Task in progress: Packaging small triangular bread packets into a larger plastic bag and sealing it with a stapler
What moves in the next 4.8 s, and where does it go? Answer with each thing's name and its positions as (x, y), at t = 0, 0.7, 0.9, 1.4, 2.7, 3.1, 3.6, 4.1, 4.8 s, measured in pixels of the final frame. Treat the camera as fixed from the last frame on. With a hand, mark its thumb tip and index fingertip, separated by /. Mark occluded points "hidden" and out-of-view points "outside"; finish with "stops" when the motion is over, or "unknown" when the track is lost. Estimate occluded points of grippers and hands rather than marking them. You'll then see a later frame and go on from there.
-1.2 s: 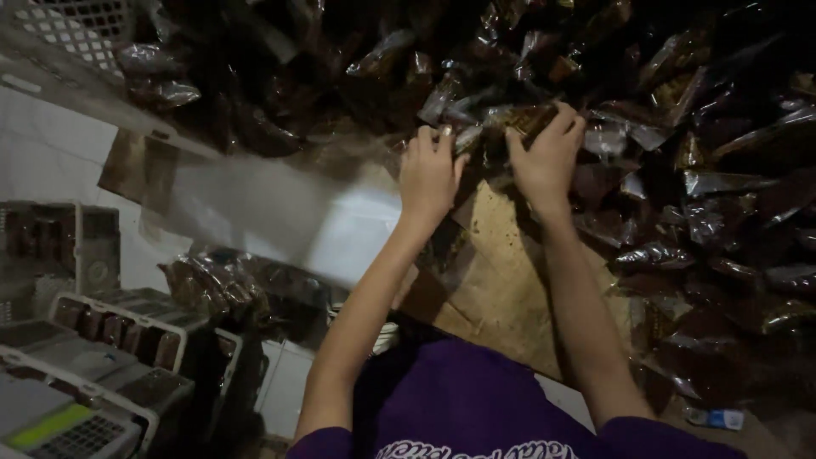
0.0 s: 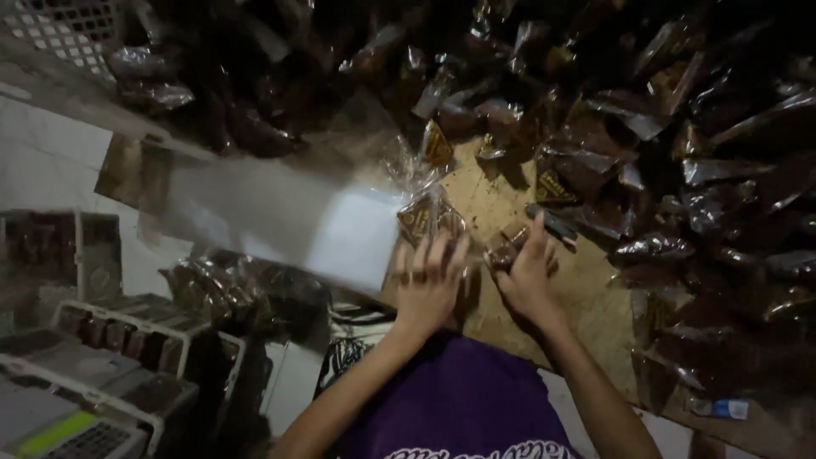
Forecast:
clear plastic bag of bread packets: (431, 223) (441, 246) (442, 249) (442, 242) (444, 245) (445, 252) (449, 250) (443, 252) (420, 244)
triangular bread packet: (507, 242) (493, 271) (503, 271) (486, 281) hidden hidden hidden hidden hidden
triangular bread packet: (553, 187) (553, 187) (553, 187) (553, 187) (553, 187) (553, 187) (563, 192) (529, 185) (490, 281)
triangular bread packet: (435, 147) (435, 147) (435, 147) (435, 147) (435, 147) (435, 147) (435, 147) (467, 184) hidden
left hand: (455, 269)/(466, 245) (467, 285)/(462, 292) (466, 276)/(459, 277) (470, 287)/(468, 289) (513, 288)/(498, 291) (488, 257)/(470, 230) (502, 261)/(480, 211) (495, 200)/(468, 159) (490, 302)/(469, 254)
right hand: (490, 268)/(537, 214) (490, 287)/(503, 240) (501, 292)/(524, 242) (486, 287)/(478, 276) (489, 282)/(487, 267) (483, 284)/(483, 264) (534, 221)/(547, 208) (526, 204)/(534, 167) (481, 294)/(503, 265)

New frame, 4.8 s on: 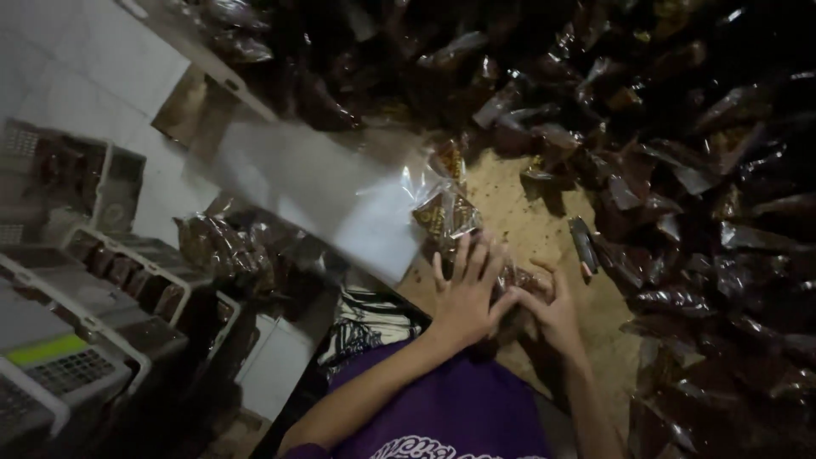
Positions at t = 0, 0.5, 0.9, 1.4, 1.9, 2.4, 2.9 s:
clear plastic bag of bread packets: (459, 232) (439, 222) (437, 207) (442, 213) (450, 209) (439, 205) (462, 218)
triangular bread packet: (546, 171) (546, 171) (546, 171) (533, 161) (607, 184) (492, 144) (593, 270)
left hand: (520, 299)/(507, 250) (465, 282)/(473, 262) (441, 251)/(443, 248) (471, 286)/(477, 277) (483, 280)/(498, 247) (490, 278)/(488, 258) (501, 320)/(514, 300)
right hand: (507, 292)/(531, 270) (483, 276)/(489, 264) (490, 287)/(491, 279) (513, 161)/(546, 160) (578, 172)/(601, 170) (453, 162)/(495, 152) (616, 257)/(607, 249)

